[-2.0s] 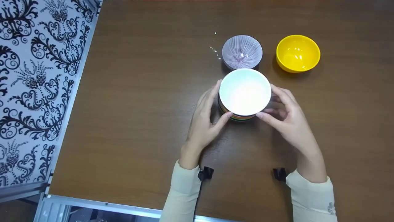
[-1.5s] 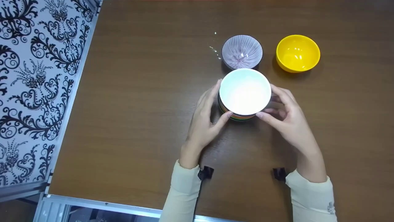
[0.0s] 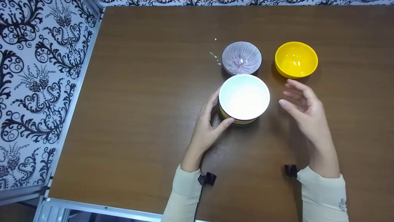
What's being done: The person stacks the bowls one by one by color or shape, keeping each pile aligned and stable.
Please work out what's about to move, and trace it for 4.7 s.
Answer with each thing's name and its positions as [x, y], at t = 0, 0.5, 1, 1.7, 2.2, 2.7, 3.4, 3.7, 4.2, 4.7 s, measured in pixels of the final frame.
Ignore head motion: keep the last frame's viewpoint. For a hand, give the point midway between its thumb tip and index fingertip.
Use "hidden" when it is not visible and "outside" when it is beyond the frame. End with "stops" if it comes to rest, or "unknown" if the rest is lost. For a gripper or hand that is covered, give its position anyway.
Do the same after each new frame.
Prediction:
right hand: [285, 93] [296, 88] [304, 84] [312, 76] [308, 71] [308, 70] [308, 70] [307, 71] [307, 73] [306, 75]

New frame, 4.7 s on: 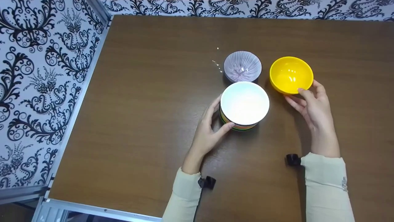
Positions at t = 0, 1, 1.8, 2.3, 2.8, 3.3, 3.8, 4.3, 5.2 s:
yellow bowl: [291, 75] [289, 78] [287, 77] [286, 77] [285, 77] [274, 82] [265, 86] [259, 88] [252, 92]
left hand: [230, 110] [230, 110] [228, 108] [228, 105] [232, 100] [236, 98] [239, 99] [238, 100] [232, 100]
right hand: [304, 84] [303, 86] [304, 86] [304, 86] [303, 85] [293, 89] [285, 92] [279, 93] [270, 103]

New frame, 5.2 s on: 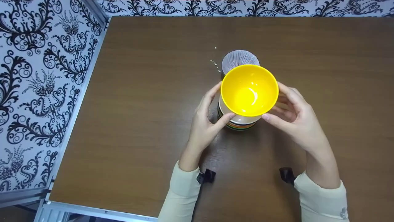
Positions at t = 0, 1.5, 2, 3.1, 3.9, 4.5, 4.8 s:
yellow bowl: [249, 91] [247, 98] [246, 99] [245, 100] stops
left hand: [229, 100] [231, 105] [230, 106] [229, 108] stops
right hand: [268, 101] [264, 107] stops

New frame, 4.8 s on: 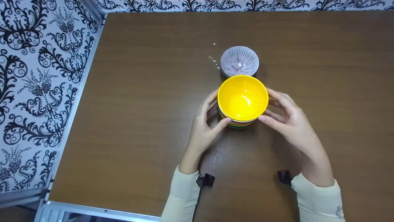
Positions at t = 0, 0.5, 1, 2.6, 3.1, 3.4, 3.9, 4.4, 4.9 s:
right hand: [262, 106] [264, 104] [271, 98] [265, 75] [258, 72] [255, 71] [254, 70] [255, 68] [262, 68]

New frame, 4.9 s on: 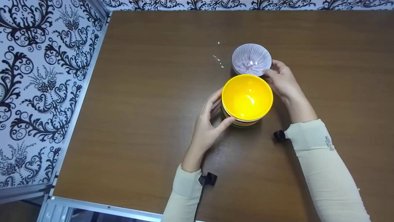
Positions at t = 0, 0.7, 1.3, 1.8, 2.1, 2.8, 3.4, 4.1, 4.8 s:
purple striped bowl: [252, 60] [261, 56] [266, 54] [270, 54] [270, 58] [271, 62] [260, 74] [254, 81] [251, 88]
left hand: [231, 106] [231, 105] [230, 103] [227, 96] [229, 95] [235, 86] [237, 86] [231, 92] [231, 96]
right hand: [266, 68] [276, 63] [283, 60] [287, 61] [288, 63] [290, 67] [280, 78] [271, 94] [268, 100]

